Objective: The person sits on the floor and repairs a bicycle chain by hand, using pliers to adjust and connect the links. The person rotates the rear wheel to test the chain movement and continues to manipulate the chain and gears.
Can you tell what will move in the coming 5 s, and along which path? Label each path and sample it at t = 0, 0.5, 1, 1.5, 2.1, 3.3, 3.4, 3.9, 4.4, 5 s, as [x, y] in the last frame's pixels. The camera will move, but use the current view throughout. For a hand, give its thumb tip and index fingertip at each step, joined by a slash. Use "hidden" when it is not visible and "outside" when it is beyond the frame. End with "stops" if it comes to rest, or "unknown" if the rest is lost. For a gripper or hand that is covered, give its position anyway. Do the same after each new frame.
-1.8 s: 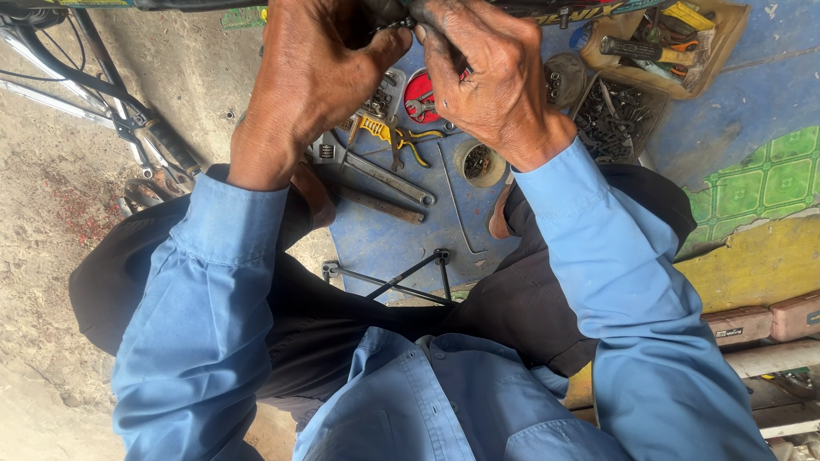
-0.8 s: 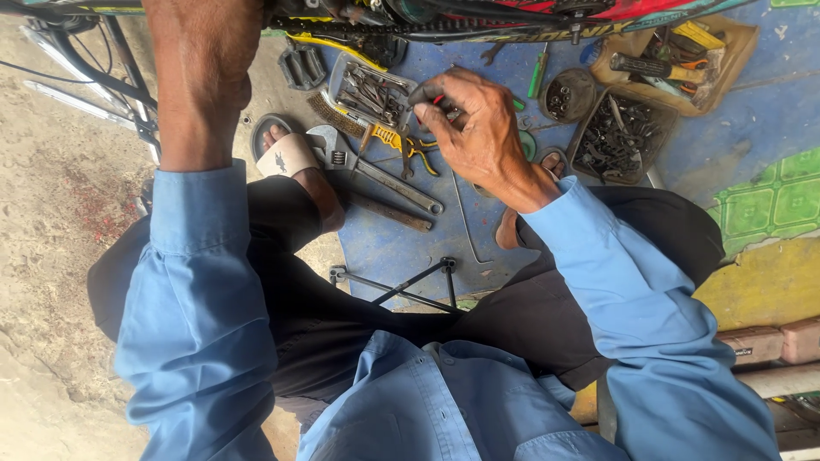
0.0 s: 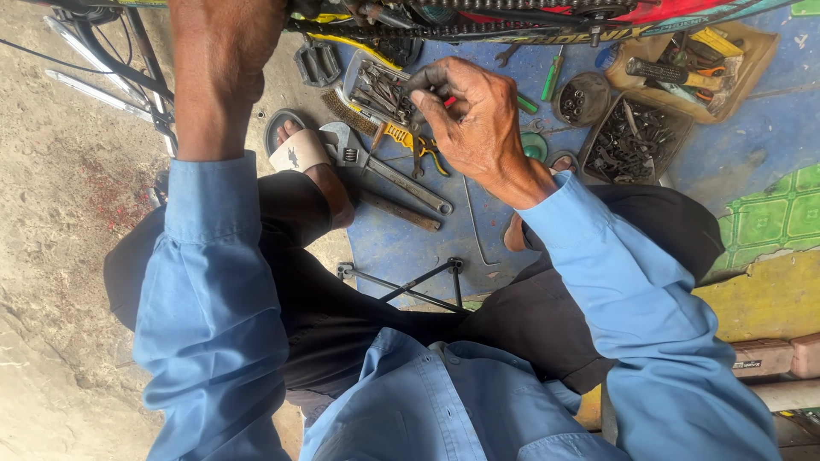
bicycle chain: [442, 26] [499, 8] [459, 4] [434, 19] outside [497, 0] [512, 0] [515, 3] [523, 2] [529, 5]
left hand: outside/[286, 5] [366, 7]/[367, 10] outside outside outside [384, 12]/[397, 12] [388, 15]/[402, 10] [394, 12]/outside [405, 20]/[412, 10] [417, 23]/[420, 4]
right hand: [417, 94]/[416, 84] [450, 49]/[443, 28] [444, 55]/[434, 44] [479, 32]/[475, 18] [493, 19]/[490, 16] [444, 36]/[446, 20] [440, 33]/[442, 16] [435, 30]/[438, 14] [440, 25]/[447, 15] [443, 29]/[447, 3]

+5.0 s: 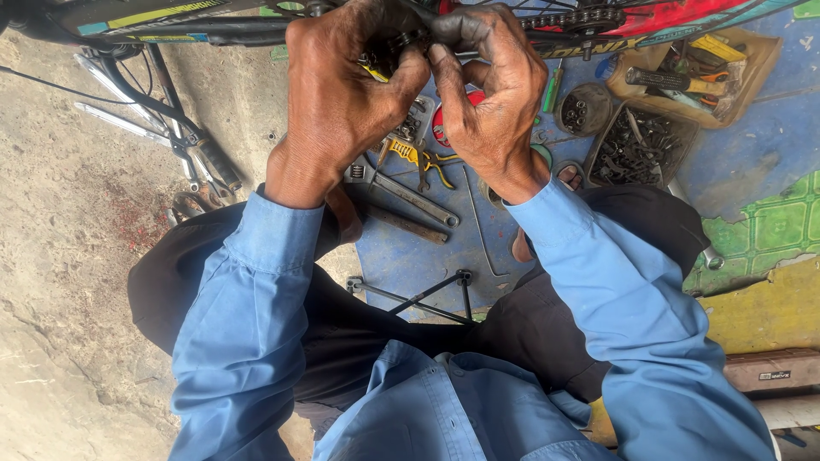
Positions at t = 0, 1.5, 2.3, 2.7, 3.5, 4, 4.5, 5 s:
bicycle chain: [523, 22] [415, 21] [437, 12] [460, 15] [494, 12] [491, 15] [489, 20] [483, 22]
yellow and green pliers: [434, 163] hidden hidden [428, 152] [475, 109] stops
left hand: [413, 43]/[415, 26] [395, 53]/[383, 12] [400, 35]/[378, 20] [414, 26]/outside [431, 35]/[435, 5] [431, 41]/[436, 9] [432, 45]/[435, 13] [426, 53]/[438, 12]
right hand: [440, 47]/[442, 22] [435, 168]/[444, 162] [436, 176]/[447, 162] [416, 154]/[415, 154] [498, 101]/[474, 103] [501, 93]/[456, 106] [502, 92]/[459, 111] [506, 92]/[466, 119]

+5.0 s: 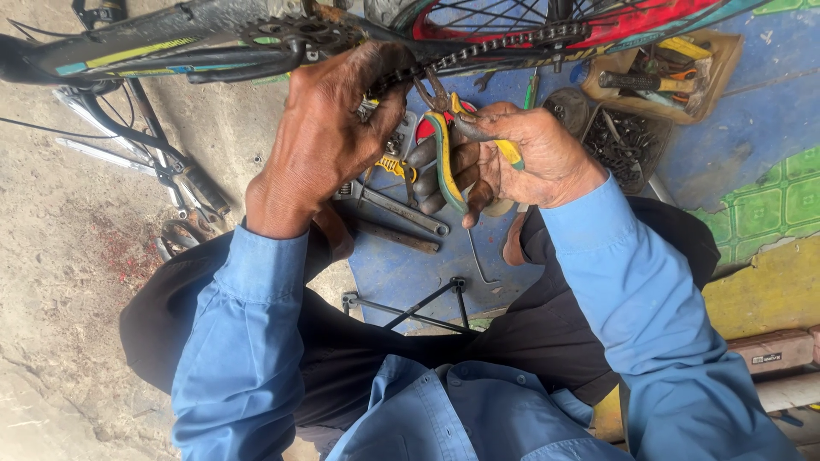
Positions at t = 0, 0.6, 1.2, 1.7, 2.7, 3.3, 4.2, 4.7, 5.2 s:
yellow and green pliers: [454, 131] [449, 127] [450, 130] [446, 132] [451, 127] [454, 125] [453, 125] [453, 125] [460, 110]
left hand: [397, 90]/[405, 53] [404, 92]/[404, 55] [408, 97]/[404, 75] [401, 91]/[396, 90] [396, 87]/[400, 77] [393, 84]/[405, 71] [398, 76]/[389, 83] [402, 82]/[406, 62] [396, 69]/[393, 41]
right hand: [478, 119]/[442, 146] [471, 115]/[445, 139] [468, 117]/[445, 133] [462, 118]/[435, 138] [459, 117]/[434, 144] [462, 114]/[437, 144] [463, 116]/[423, 136] [457, 119]/[430, 141] [451, 117]/[443, 124]

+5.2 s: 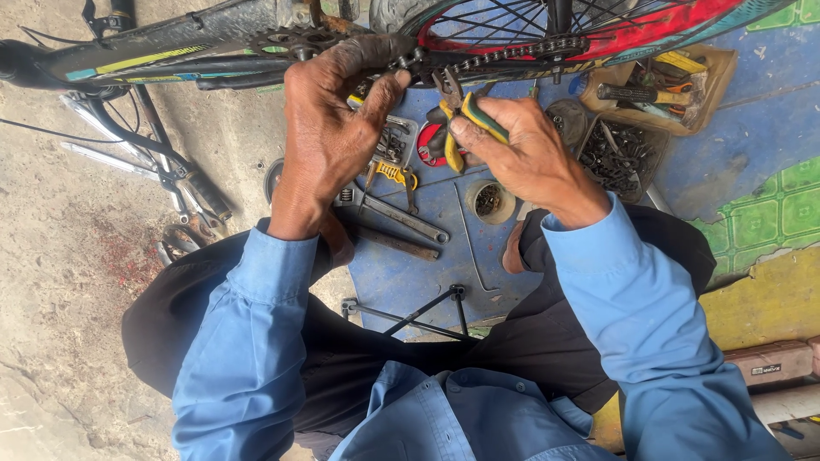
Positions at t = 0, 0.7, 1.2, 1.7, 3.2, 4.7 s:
bicycle chain: [464, 64] [424, 72] [424, 80] [420, 83] [460, 66] [457, 65]
yellow and green pliers: [461, 115] [473, 77] [460, 80] [456, 85] [451, 118] [447, 121]
left hand: [399, 76]/[396, 49] [412, 87]/[413, 62] [405, 96]/[414, 70] [409, 98]/[414, 72] [401, 79]/[404, 60] [409, 90]/[412, 67]
right hand: [453, 122]/[445, 130] [433, 84]/[442, 49] [436, 84]/[443, 55] [437, 89]/[441, 60] [439, 123]/[444, 143] [435, 129]/[445, 144]

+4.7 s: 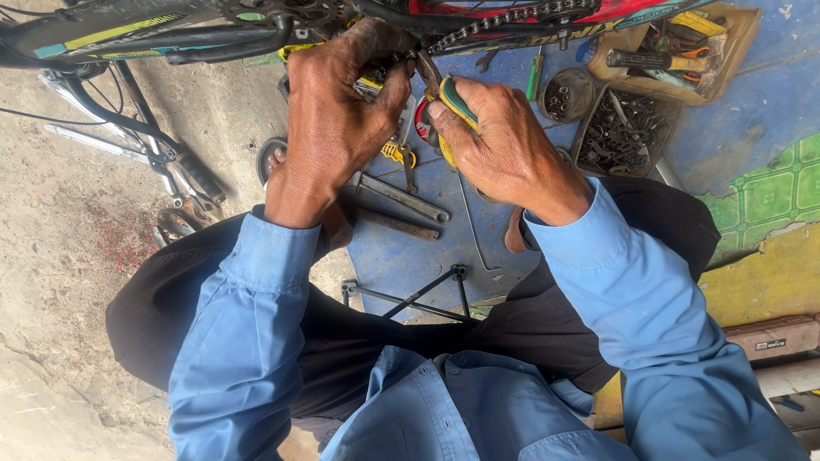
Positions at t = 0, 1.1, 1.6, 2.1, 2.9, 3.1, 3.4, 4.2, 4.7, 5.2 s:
bicycle chain: [455, 36] [452, 37] [450, 39] [448, 38] [459, 32] [468, 30] [469, 28] [485, 18] [399, 34] [418, 20]
yellow and green pliers: [445, 99] [443, 99] [441, 99] [442, 97] [447, 92] [458, 78] [438, 70] [466, 44] [429, 143] [399, 153]
left hand: [403, 65]/[405, 38] [400, 62]/[405, 38] [402, 59]/[406, 38] [401, 66]/[403, 40] [383, 39]/[381, 13] [373, 26]/[368, 6] [369, 19]/outside [369, 19]/[364, 28] [373, 37]/[355, 37] [347, 19]/[328, 15]
right hand: [432, 108]/[443, 123] [431, 109]/[442, 119] [428, 110]/[439, 121] [431, 106]/[446, 116] [437, 98]/[443, 112] [441, 82]/[446, 91] [426, 71]/[431, 56] [444, 56]/[460, 65] [422, 148]/[439, 150] [421, 76]/[438, 49]

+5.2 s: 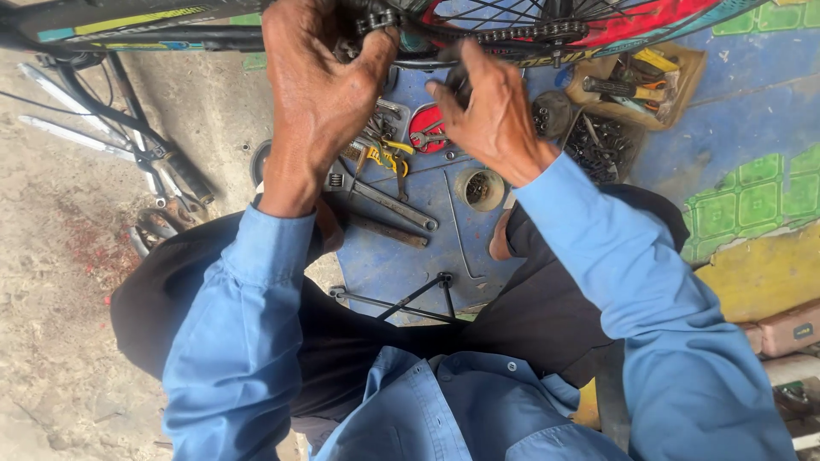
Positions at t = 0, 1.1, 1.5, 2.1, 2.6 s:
bicycle chain: [442, 33] [432, 20] [513, 22] [460, 15] [458, 16]
left hand: [379, 28]/[362, 23] [320, 71]/[327, 53] [419, 49]/[414, 41] [327, 26]/[320, 3] [327, 33]/[317, 1]
right hand: [432, 88]/[449, 64] [485, 14]/outside [606, 28]/[635, 0] [579, 41]/[588, 3] [598, 35]/[607, 12]

